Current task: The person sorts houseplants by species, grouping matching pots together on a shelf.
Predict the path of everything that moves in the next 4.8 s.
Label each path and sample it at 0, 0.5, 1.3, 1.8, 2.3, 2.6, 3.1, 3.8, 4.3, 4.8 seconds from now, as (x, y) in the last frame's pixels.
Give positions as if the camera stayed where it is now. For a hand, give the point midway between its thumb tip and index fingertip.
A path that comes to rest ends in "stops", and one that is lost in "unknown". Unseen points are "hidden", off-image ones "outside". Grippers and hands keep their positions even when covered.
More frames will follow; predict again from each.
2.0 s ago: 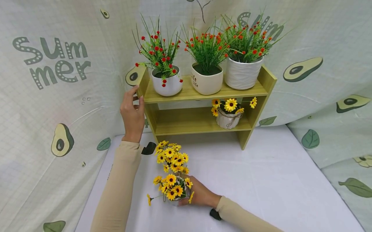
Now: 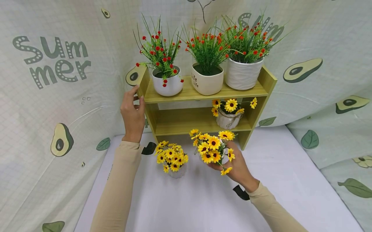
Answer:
yellow sunflowers in ribbed white pot: (214, 152) (203, 133) (196, 119) (197, 117) stops
right hand: (213, 154) (204, 134) (200, 120) (199, 118) (200, 120) (204, 125) (201, 150) (183, 169) (178, 168) (174, 166)

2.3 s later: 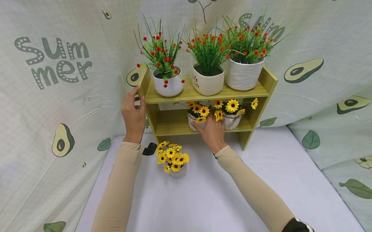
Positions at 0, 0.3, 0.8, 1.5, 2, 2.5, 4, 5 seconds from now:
dense yellow sunflowers in white pot: (174, 160) (174, 160) (174, 160) (174, 160) (174, 160) (174, 161) (179, 153) (169, 126)
right hand: (200, 120) (204, 125) (202, 150) (184, 170) (179, 169) (175, 166) (180, 157) (172, 130)

